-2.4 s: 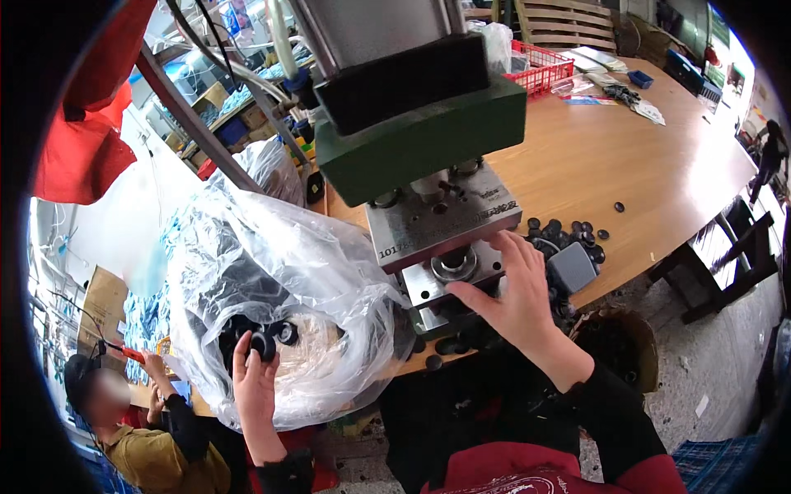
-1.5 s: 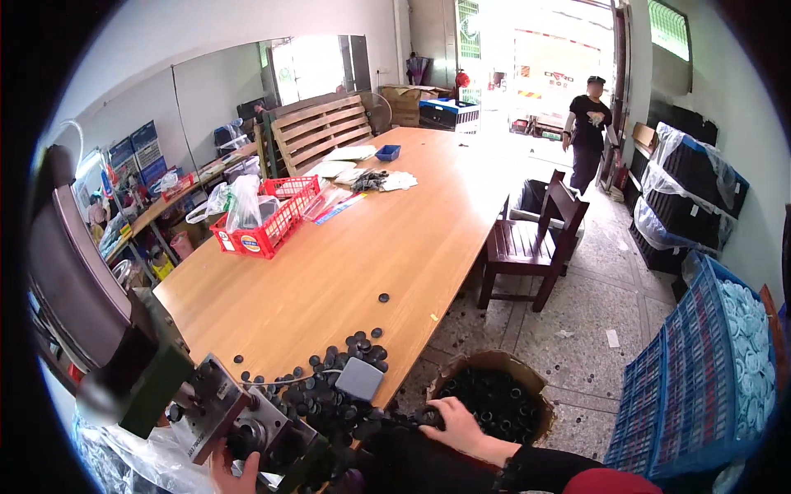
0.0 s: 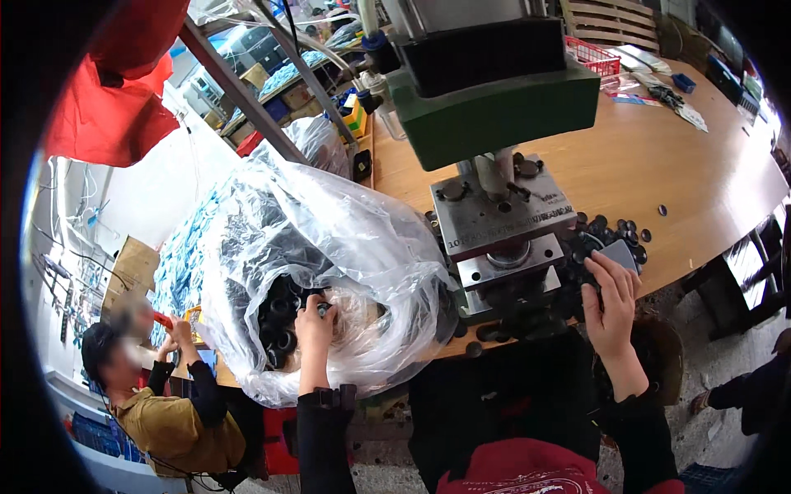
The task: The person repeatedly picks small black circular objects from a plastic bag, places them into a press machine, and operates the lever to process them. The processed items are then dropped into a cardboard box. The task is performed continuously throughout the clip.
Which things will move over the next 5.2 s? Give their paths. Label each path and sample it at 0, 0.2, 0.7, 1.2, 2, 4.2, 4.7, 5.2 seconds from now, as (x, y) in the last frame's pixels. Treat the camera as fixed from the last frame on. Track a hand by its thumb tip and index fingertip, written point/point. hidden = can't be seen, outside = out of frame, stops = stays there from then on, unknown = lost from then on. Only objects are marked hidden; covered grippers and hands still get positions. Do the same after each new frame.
black round wheel: (507, 253) (507, 253) (514, 240) (627, 333) hidden hidden hidden hidden
black round wheel: (321, 309) (312, 304) (384, 337) (474, 252) (497, 242) hidden hidden hidden
black round wheel: hidden hidden hidden hidden hidden (325, 289) (363, 325) (350, 341)
left hand: (333, 309)/(320, 298) (322, 312)/(308, 293) (393, 361)/(371, 305) (491, 276)/(465, 231) (510, 257)/(482, 231) (343, 293)/(331, 290) (382, 332)/(357, 321) (367, 334)/(359, 335)
right hand: (586, 284)/(591, 262) (523, 272)/(547, 235) (488, 243)/(511, 218) (618, 343)/(639, 318) (639, 335)/(650, 314) unknown

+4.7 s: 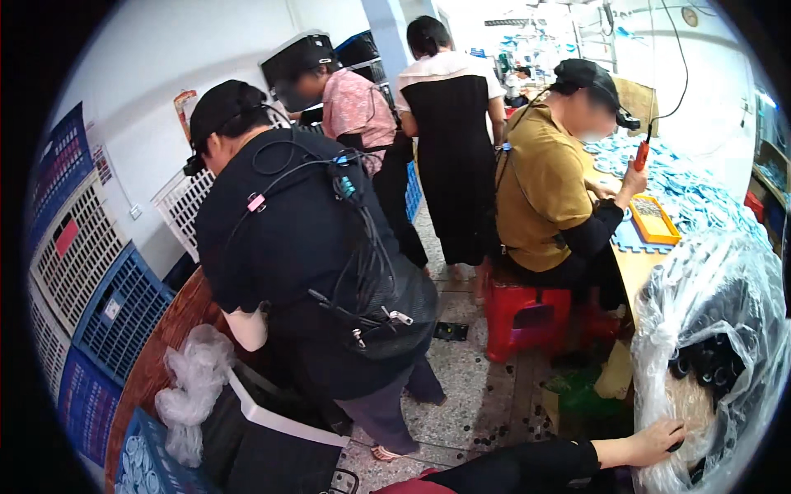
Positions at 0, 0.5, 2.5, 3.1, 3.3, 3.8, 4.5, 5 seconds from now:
black round wheel: (675, 442) (674, 440) (688, 467) hidden hidden hidden hidden hidden
left hand: (663, 458)/(679, 435) (674, 455)/(676, 448) (675, 481)/(705, 444) unknown

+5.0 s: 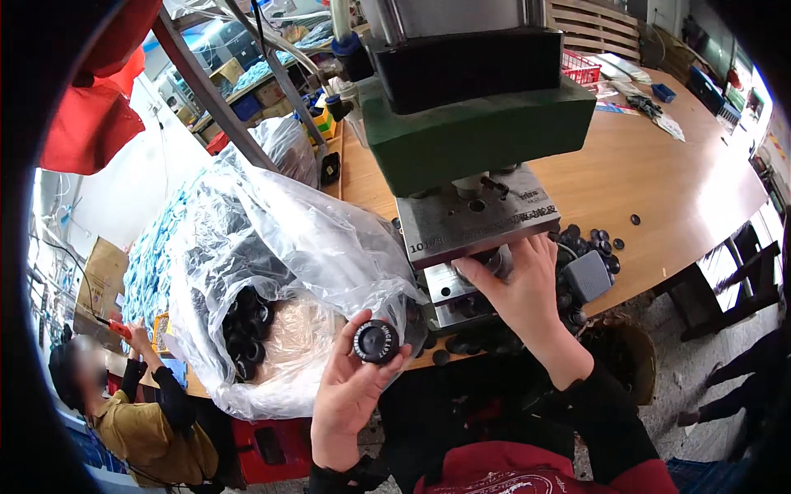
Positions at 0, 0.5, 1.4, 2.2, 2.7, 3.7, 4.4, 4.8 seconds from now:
black round wheel: (491, 262) (603, 335) hidden hidden hidden hidden hidden hidden
black round wheel: (376, 341) (449, 282) (471, 254) (478, 264) (478, 264) hidden hidden hidden
black round wheel: hidden hidden hidden hidden (248, 292) (471, 263) (483, 265) (483, 265)
black round wheel: hidden hidden hidden hidden hidden hidden (269, 307) (256, 317)
left hand: (360, 348)/(365, 311) (467, 297)/(443, 257) (472, 267)/(450, 238) (343, 310)/(327, 301) (261, 285)/(246, 277) (489, 272)/(470, 242) (275, 301)/(265, 295) (256, 321)/(251, 309)
right hand: (470, 264)/(492, 239) (590, 346)/(609, 321) (663, 331)/(668, 318) (573, 275)/(583, 255) (558, 302)/(564, 273) (600, 353)/(627, 330) (587, 280)/(591, 259) (484, 272)/(510, 243)

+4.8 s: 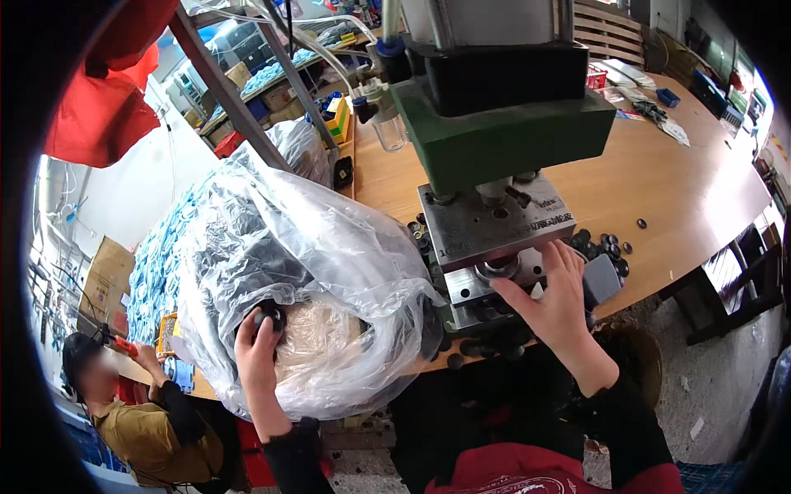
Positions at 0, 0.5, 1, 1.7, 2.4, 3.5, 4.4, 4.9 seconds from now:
black round wheel: (498, 263) (577, 301) hidden hidden hidden hidden hidden hidden
black round wheel: (268, 319) (471, 271) (489, 265) (498, 270) (559, 296) hidden hidden hidden
black round wheel: hidden (321, 333) (321, 333) (306, 330) (470, 288) (498, 258) (498, 264) (508, 260)
black round wheel: hidden hidden hidden hidden hidden hidden (272, 307) (437, 312)
left hand: (268, 323)/(264, 311) (483, 289)/(460, 256) (509, 273)/(483, 245) (313, 335)/(297, 314) (472, 305)/(449, 270) (511, 267)/(491, 241) (288, 307)/(268, 293) (442, 334)/(413, 286)
right hand: (503, 273)/(527, 245) (567, 314)/(590, 290) (615, 316)/(633, 289) (578, 304)/(583, 283) (549, 312)/(571, 282) (590, 283)/(598, 265) (557, 298)/(564, 267) (503, 281)/(524, 245)

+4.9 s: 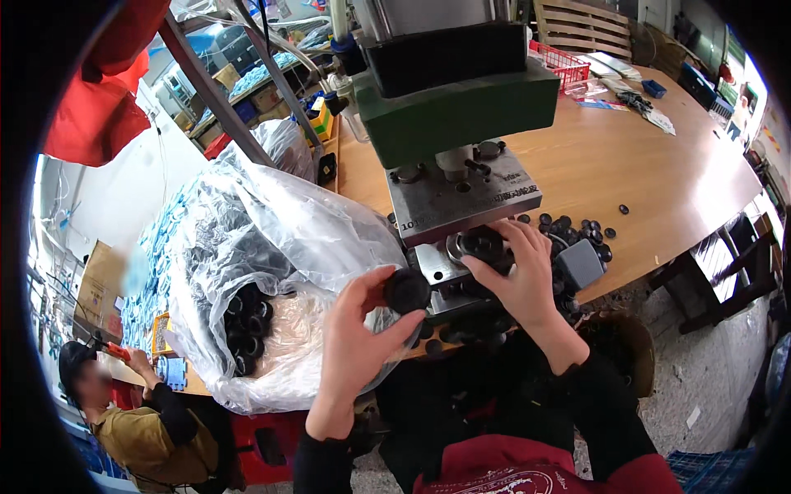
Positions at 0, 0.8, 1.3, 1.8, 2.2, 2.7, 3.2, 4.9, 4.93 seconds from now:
black round wheel: (407, 291) (466, 244) (454, 253) (454, 253) (475, 240) (510, 263) (564, 292) hidden hidden
black round wheel: hidden hidden hidden (259, 310) (361, 341) (425, 269) (435, 258) (488, 243) (488, 243)
left hand: (416, 316)/(387, 270) (482, 249)/(454, 227) (456, 295)/(426, 274) (270, 319)/(250, 302) (375, 362)/(348, 310) (439, 286)/(412, 251) (446, 277)/(427, 244) (278, 309)/(259, 307) (276, 309)/(258, 306)
right hand: (477, 264)/(497, 229) (576, 276)/(585, 251) (570, 267)/(580, 247) (554, 276)/(561, 251) (457, 247)/(475, 224) (480, 261)/(508, 217) (538, 308)/(560, 280) (566, 281)/(568, 257) (561, 282)/(563, 257)

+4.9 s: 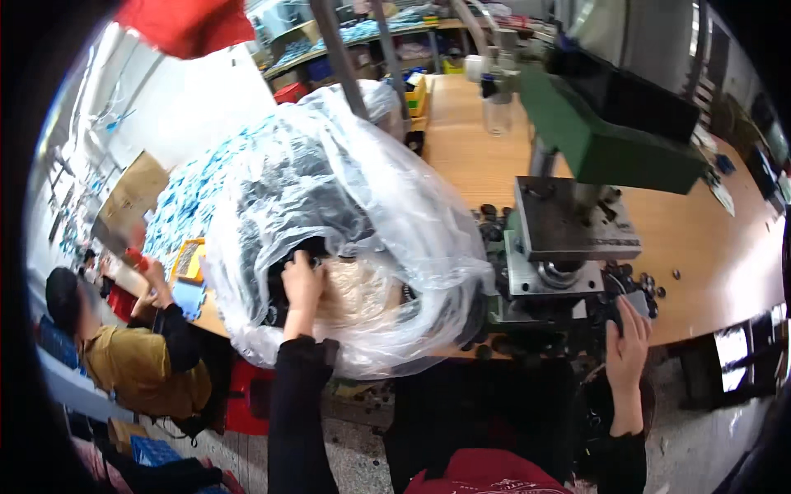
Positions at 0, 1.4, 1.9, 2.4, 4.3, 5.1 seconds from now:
black round wheel: hidden (532, 258) (540, 260) (549, 263) hidden hidden
left hand: (323, 268)/(305, 260) (538, 269)/(520, 229) (545, 272)/(528, 239) (562, 275)/(546, 252) (563, 281)/(545, 245) (367, 274)/(356, 263)
right hand: (614, 324)/(622, 302) (623, 358)/(644, 340) (624, 329)/(639, 308) (619, 318)/(630, 298) (620, 411)/(648, 394) (627, 310)/(633, 294)

